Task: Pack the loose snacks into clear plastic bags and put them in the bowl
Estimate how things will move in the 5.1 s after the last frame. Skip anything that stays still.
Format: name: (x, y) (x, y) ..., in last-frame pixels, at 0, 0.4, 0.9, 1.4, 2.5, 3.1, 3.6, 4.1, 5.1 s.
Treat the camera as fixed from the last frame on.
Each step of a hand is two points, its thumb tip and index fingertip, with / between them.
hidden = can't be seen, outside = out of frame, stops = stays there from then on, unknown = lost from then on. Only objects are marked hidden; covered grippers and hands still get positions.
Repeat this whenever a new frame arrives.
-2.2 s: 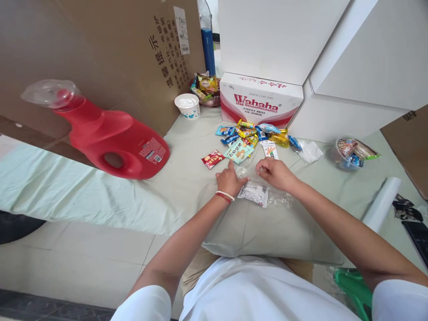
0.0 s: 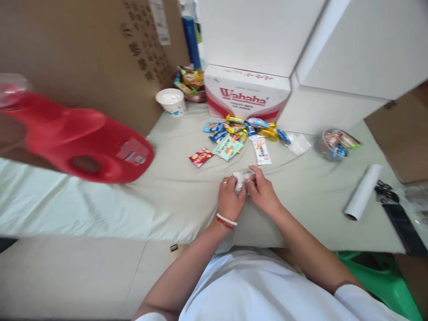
white and brown snack packet: (243, 178) (267, 188) (354, 140) (339, 142) (346, 142) stops
clear plastic wrap: (243, 178) (266, 189) (354, 140) (339, 142) (346, 142) stops
folded clear plastic bag: (298, 144) (298, 144) (298, 144) (298, 144) (296, 155) (297, 179) stops
white paper bowl: (171, 102) (171, 102) (171, 102) (171, 102) (171, 102) (170, 100) (184, 110) (243, 183) (269, 193)
wad of white plastic bags: (170, 97) (170, 97) (170, 97) (170, 97) (170, 97) (168, 96) (181, 109) (219, 122) (318, 157)
left hand: (242, 186)/(240, 184) (269, 210)/(270, 193) (208, 208)/(206, 204) (208, 210)/(210, 206) (205, 214)/(208, 212) (178, 115)/(175, 104) (187, 120)/(187, 122) (236, 206)/(247, 196) (238, 202)/(250, 189)
right hand: (247, 180)/(244, 170) (273, 190)/(270, 184) (368, 133)/(362, 131) (341, 137)/(338, 133) (306, 162)/(307, 161) (296, 190)/(296, 187) (315, 180)/(320, 164) (240, 192)/(234, 185) (307, 159)/(319, 146)

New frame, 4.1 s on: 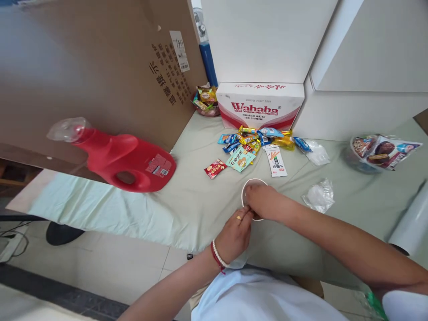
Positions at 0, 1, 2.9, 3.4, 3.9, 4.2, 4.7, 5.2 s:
white paper bowl: (255, 198) (282, 212) hidden hidden hidden hidden hidden hidden
wad of white plastic bags: (235, 135) (343, 173) (312, 145) stops
glass bowl of snacks: (207, 101) (207, 101) (208, 99) (202, 131) (212, 150) stops
clear plastic sheet: hidden hidden (331, 149) (331, 149) (325, 151) (321, 151) (272, 191) (277, 193)
left hand: (246, 222)/(258, 213) (248, 218)/(260, 206) (212, 119)/(212, 107) (204, 150)/(201, 152) unknown
right hand: (252, 207)/(246, 198) (326, 177)/(342, 161) unknown

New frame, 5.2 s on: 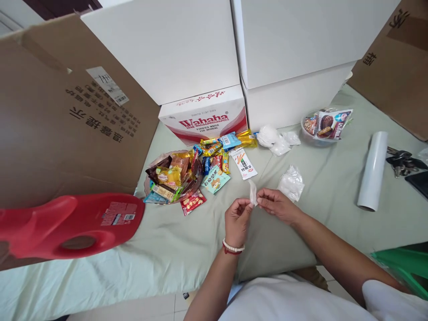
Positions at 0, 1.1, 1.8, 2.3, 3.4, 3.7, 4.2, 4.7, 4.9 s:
clear plastic sheet: (253, 193) (242, 209) (246, 206) (256, 198) (236, 193) (248, 203) (249, 203) (252, 199) (253, 203)
left hand: (254, 204)/(252, 205) (234, 202)/(230, 206) (240, 208)/(234, 206) (262, 207)/(255, 207) (234, 207)/(230, 207) (222, 214)/(218, 217) (217, 214)/(215, 214) (236, 224)/(234, 225) (229, 223)/(228, 224)
right hand: (256, 199)/(257, 203) (253, 210)/(251, 206) (259, 194)/(260, 194) (258, 194)/(261, 194) (244, 206)/(242, 197) (253, 197)/(254, 194) (253, 198)/(260, 197) (257, 195)/(263, 196) (258, 187)/(264, 190)

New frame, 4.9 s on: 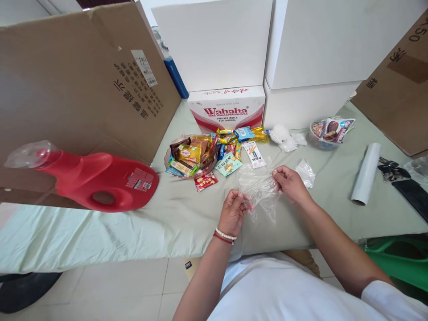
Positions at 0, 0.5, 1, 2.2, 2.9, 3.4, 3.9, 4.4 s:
clear plastic sheet: (259, 190) (252, 185) (260, 187) (262, 190) (262, 186) (264, 193) (258, 201) (261, 198)
left hand: (245, 193)/(241, 199) (244, 188)/(239, 194) (243, 186)/(238, 193) (252, 193)/(248, 198) (250, 192)/(247, 197) (252, 199)/(247, 205) (255, 213)/(256, 214) (243, 174)/(244, 177)
right hand: (271, 171)/(274, 175) (263, 194)/(261, 190) (267, 205)/(263, 206) (266, 201)/(267, 206) (274, 216)/(270, 202) (273, 228)/(271, 233) (251, 184)/(248, 181) (254, 184)/(252, 185)

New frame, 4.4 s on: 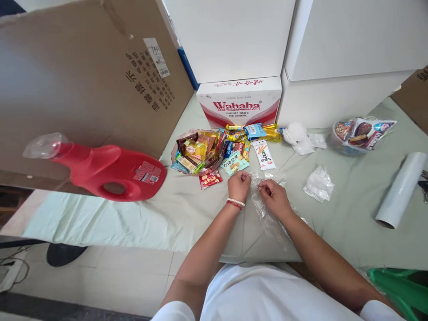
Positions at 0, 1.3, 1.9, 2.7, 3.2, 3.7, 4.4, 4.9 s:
clear plastic sheet: (266, 203) (271, 219) (261, 188) (249, 196) (267, 195) (259, 201) (257, 214) (256, 216)
light blue snack packet: (255, 131) (255, 131) (255, 131) (255, 131) (255, 131) (255, 131) (260, 181) (262, 202)
left hand: (250, 176)/(250, 178) (254, 193)/(257, 202) (234, 183)/(233, 192) (215, 183)/(209, 180) (248, 205)/(242, 185) (237, 208)/(234, 188) (246, 219)/(240, 195) (241, 216)/(236, 193)
right hand: (260, 188)/(258, 189) (276, 188)/(278, 192) (299, 152)/(303, 148) (286, 186)/(288, 182) (299, 179)/(300, 175) (283, 152)/(281, 145) (273, 187)/(257, 182) (268, 206)/(258, 194)

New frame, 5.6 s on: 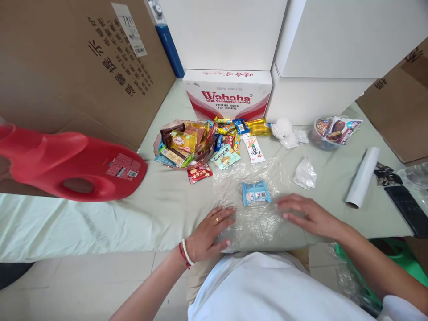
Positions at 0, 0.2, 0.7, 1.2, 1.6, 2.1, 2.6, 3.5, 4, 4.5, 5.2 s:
clear plastic sheet: (253, 203) (253, 203) (253, 203) (254, 196) (251, 192) (251, 188) (261, 188) (257, 182) (259, 189) (259, 190) (249, 197)
light blue snack packet: (255, 193) (253, 191) (254, 204) (258, 204) (258, 204) (257, 204) (256, 202) (254, 200) stops
left hand: (231, 240)/(237, 223) (228, 226)/(235, 222) (229, 248)/(231, 231) (219, 223)/(227, 222) (222, 201)/(222, 207) (219, 195)/(220, 202) (252, 236)/(262, 227) (224, 194)/(222, 192) (251, 226)/(262, 220) (250, 210)/(260, 206) (232, 193)/(231, 176)
right hand: (283, 217)/(274, 212) (262, 200)/(251, 183) (264, 217)/(255, 202) (289, 222)/(286, 226) (276, 220)/(270, 195) (267, 201)/(266, 204) (264, 195)/(263, 197) (265, 199)/(250, 197) (259, 199)/(248, 198) (257, 175)/(259, 168) (258, 210)/(244, 204)

